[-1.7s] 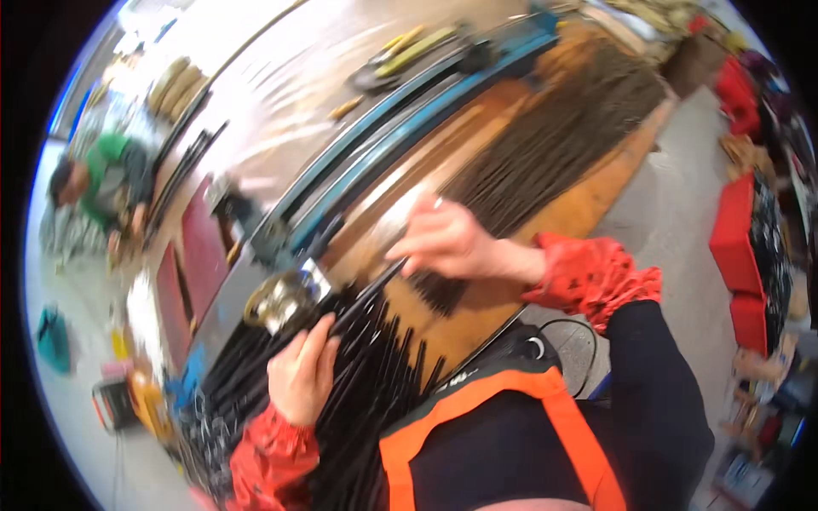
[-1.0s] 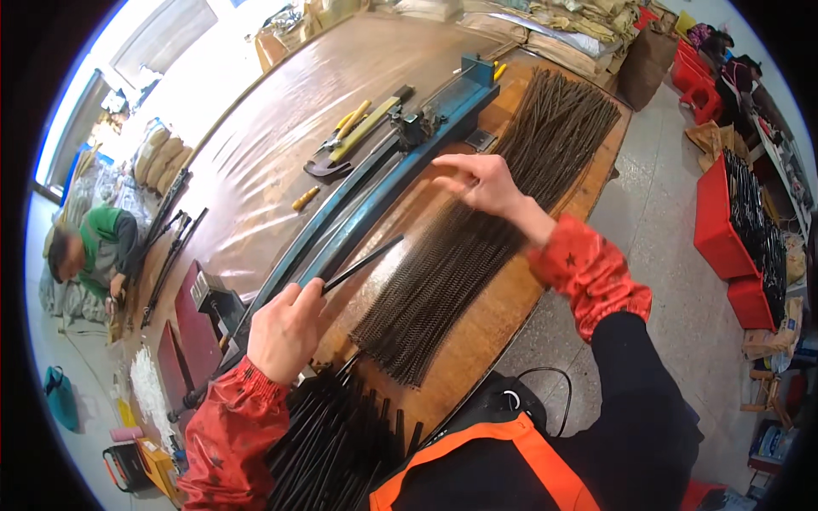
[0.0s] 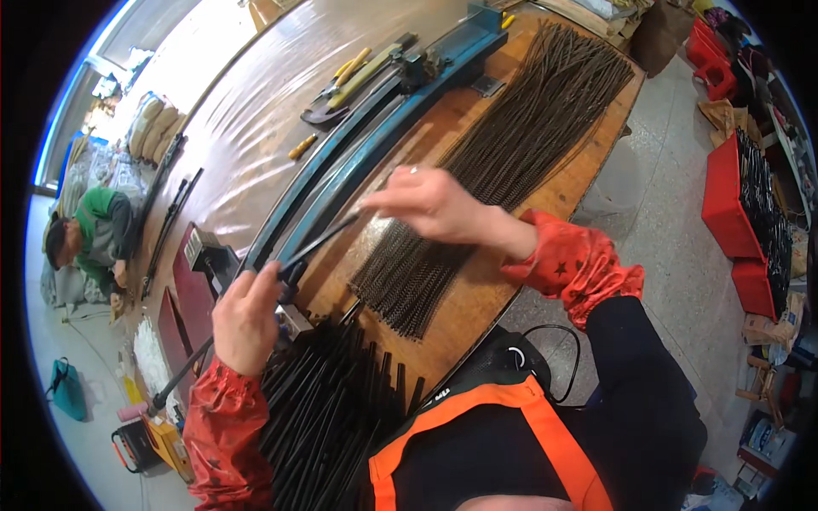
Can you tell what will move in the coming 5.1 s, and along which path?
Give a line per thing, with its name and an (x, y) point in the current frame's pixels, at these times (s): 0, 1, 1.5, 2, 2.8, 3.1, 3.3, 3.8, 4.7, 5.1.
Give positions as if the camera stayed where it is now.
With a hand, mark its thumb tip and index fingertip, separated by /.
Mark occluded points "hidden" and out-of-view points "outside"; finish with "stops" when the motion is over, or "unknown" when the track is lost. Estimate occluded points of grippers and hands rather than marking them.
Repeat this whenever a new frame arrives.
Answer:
black umbrella shaft: (249, 304) (157, 396) (175, 400) (215, 333) (220, 327) (220, 335) (216, 328) (213, 324) (176, 203) (176, 203)
long thin coil spring: (409, 194) (201, 219) (182, 245) (259, 222) (269, 222) hidden hidden hidden hidden hidden
long thin coil spring: hidden hidden hidden hidden hidden hidden hidden hidden (429, 216) (455, 199)
metal sliding carriage: (414, 69) (414, 69) (414, 69) (399, 77) (404, 77) (417, 71) stops
left hand: (272, 290)/(277, 267) (152, 391)/(143, 385) (175, 396)/(166, 389) (224, 311)/(219, 309) (230, 300)/(225, 300) (228, 305)/(225, 308) (226, 301)/(224, 303) (224, 295)/(218, 297) (300, 380)/(294, 353) (311, 376)/(306, 355)
right hand: (385, 222)/(364, 201) (203, 302)/(202, 293) (221, 281)/(220, 279) (355, 113)/(353, 111) (367, 108)/(362, 105) (335, 220)/(312, 218) (328, 245)/(309, 238) (360, 266)/(350, 237) (359, 289)/(353, 279) (371, 302)/(345, 298)

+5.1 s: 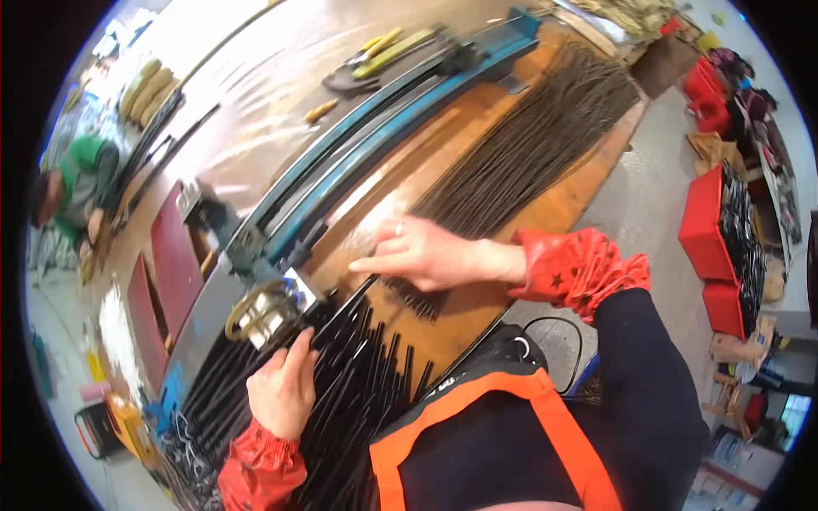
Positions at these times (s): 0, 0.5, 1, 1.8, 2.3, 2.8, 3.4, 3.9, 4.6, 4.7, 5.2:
black umbrella shaft: (289, 360) (288, 218) (338, 193) (256, 276) (149, 276) (125, 383) (145, 397) (181, 319) (183, 309) (190, 315) (194, 301)
long thin coil spring: (492, 179) (536, 110) (556, 107) (466, 176) (321, 100) (215, 149) (192, 188) (284, 174) hidden hidden hidden
left hand: (312, 354)/(309, 330) (330, 206)/(347, 169) (378, 187)/(389, 167) (280, 257)/(289, 225) (152, 273)/(150, 250) (128, 362)/(114, 344) (150, 375)/(138, 365) (220, 270)/(209, 265) (219, 256)/(216, 247) (221, 264)/(220, 259) (215, 265)/(211, 263)
right hand: (387, 275)/(361, 268) (471, 114)/(468, 88) (520, 107)/(522, 94) (391, 199)/(377, 182) (420, 137)/(417, 127) (196, 250)/(194, 243) (250, 192)/(246, 192) (404, 79)/(405, 75) (408, 84)/(390, 71) (379, 138)/(343, 123) (324, 237)/(313, 226)

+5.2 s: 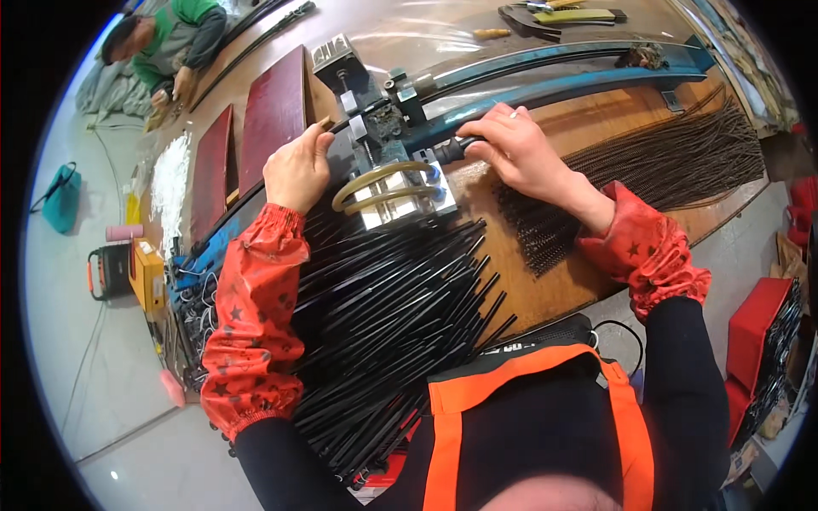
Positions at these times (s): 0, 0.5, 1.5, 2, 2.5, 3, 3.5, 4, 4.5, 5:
black umbrella shaft: (288, 164) (255, 155) hidden hidden hidden hidden hidden hidden hidden hidden
black umbrella shaft: hidden hidden (362, 265) (410, 237) (482, 121) (501, 125) (470, 140) (478, 167) stops
long thin coil spring: hidden hidden (617, 176) (655, 177) (692, 136) (696, 138) (683, 169) (701, 144) (696, 140) (697, 135)
left hand: (330, 135)/(323, 132) (282, 137)/(280, 131) (394, 265)/(399, 248) (430, 244)/(449, 215) (524, 138)/(531, 118) (545, 143)/(553, 129) (517, 166)/(529, 151) (525, 193)/(542, 181) (524, 195)/(544, 181) (527, 201)/(550, 190)
right hand: (472, 150)/(466, 135) (528, 240)/(532, 207) (504, 204)/(493, 194) (543, 192)/(533, 155) (594, 139)/(593, 104) (670, 116)/(675, 113) (585, 190)/(590, 152) (710, 36)/(723, 35) (710, 34)/(709, 36) (696, 23)/(706, 19)

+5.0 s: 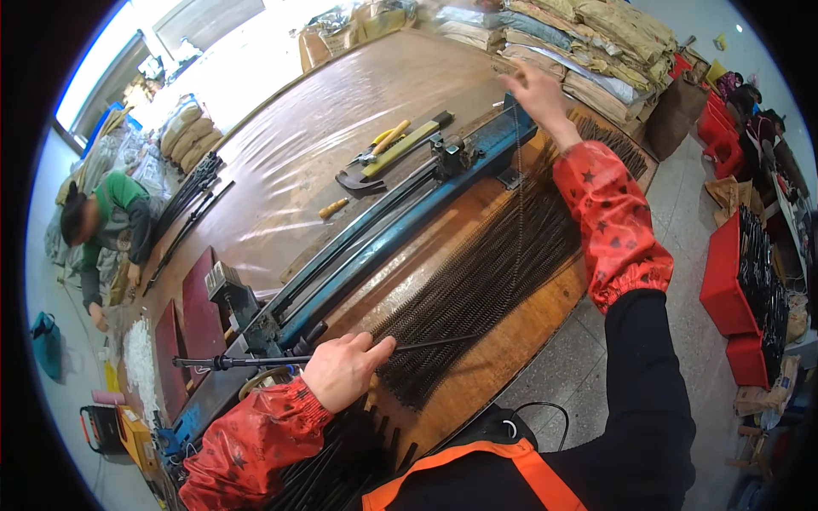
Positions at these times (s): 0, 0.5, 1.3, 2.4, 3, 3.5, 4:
black umbrella shaft: (326, 355) (329, 359) (330, 361) (282, 332) (256, 388) (160, 378) (153, 424)
long thin coil spring: (520, 211) (525, 221) (550, 234) (491, 262) (407, 312) (330, 202) (219, 266)
left hand: (374, 361)/(389, 346) (375, 366)/(391, 348) (380, 375)/(393, 358) (312, 326)/(323, 301) (278, 377)/(285, 354) (171, 357)/(165, 343) (158, 413)/(149, 403)
right hand: (501, 79)/(513, 62) (510, 78)/(509, 76) (552, 80)/(554, 87) (487, 265)/(482, 275) (364, 331)/(346, 310) (388, 255)/(384, 246) (221, 327)/(221, 319)

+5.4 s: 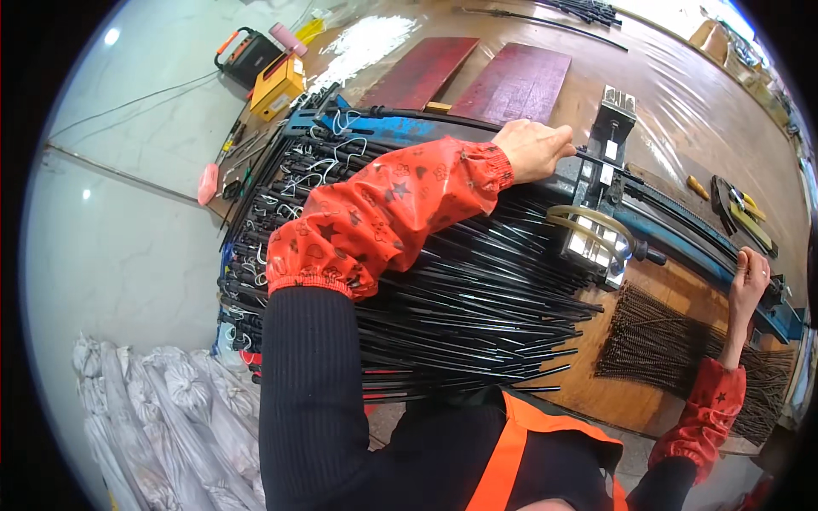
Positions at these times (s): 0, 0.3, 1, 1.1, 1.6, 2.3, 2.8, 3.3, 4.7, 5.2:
black umbrella shaft: (496, 129) (495, 128) (519, 134) (519, 128) hidden hidden hidden hidden hidden hidden
black umbrella shaft: hidden hidden hidden hidden hidden hidden hidden (487, 311) (695, 257) (674, 247)
long thin coil spring: hidden hidden hidden hidden hidden hidden hidden (688, 361) (760, 359) (751, 364)
left hand: (569, 152)/(562, 141) (564, 152)/(561, 142) (561, 143)/(553, 138) (567, 140)/(562, 136) (523, 271)/(520, 259) (522, 289)/(521, 272) (509, 327)/(503, 316) (567, 330)/(568, 324) (697, 288)/(717, 287) (677, 268)/(703, 269)
right hand: (745, 251)/(746, 251) (717, 255)/(723, 232) (649, 258)/(649, 243) (630, 305)/(648, 282) (630, 322)/(636, 317) (636, 306)/(634, 305) (638, 315)/(635, 316) (618, 335)/(619, 326) (762, 347)/(766, 346) (718, 348)/(753, 327)

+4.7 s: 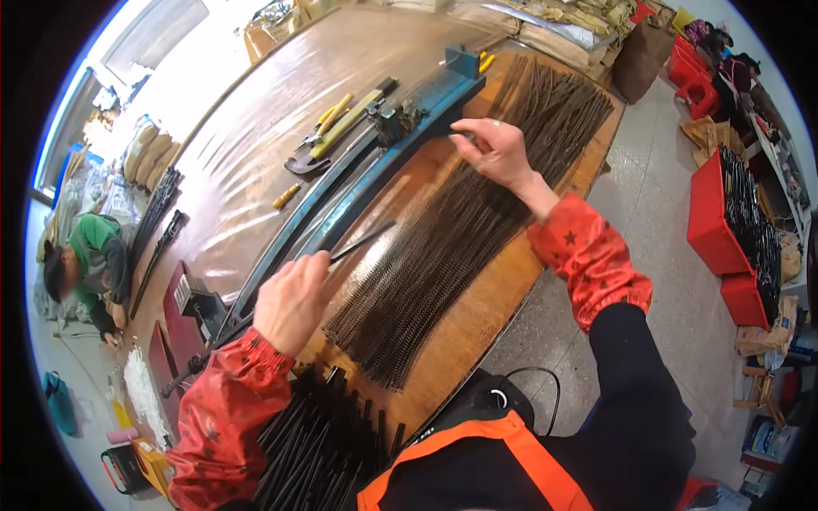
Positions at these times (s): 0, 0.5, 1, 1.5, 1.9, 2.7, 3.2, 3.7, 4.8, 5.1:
black umbrella shaft: (284, 291) (274, 313) (245, 350) (140, 384) (148, 449) (193, 405) (200, 390) (206, 384) (193, 398) hidden
long thin coil spring: (473, 141) (443, 186) (400, 244) (284, 180) (183, 255) (250, 279) (254, 268) hidden hidden hidden
metal sliding carriage: (395, 121) (395, 121) (395, 121) (395, 121) (395, 121) (375, 126) (384, 130) (302, 221) (302, 221) hidden
left hand: (325, 278)/(327, 252) (302, 300)/(308, 268) (274, 330)/(281, 305) (148, 356)/(138, 344) (146, 424)/(135, 415) (209, 378)/(204, 360) (221, 347)/(218, 347) (222, 347)/(221, 350) (212, 379)/(209, 376) (321, 406)/(313, 406)
right hand: (457, 139)/(459, 130) (403, 248)/(387, 192) (353, 277)/(337, 255) (351, 229)/(349, 223) (197, 337)/(194, 331) (333, 166)/(333, 162) (346, 161)/(348, 153) (322, 263)/(297, 255) (365, 341)/(351, 327) (355, 331)/(348, 321)

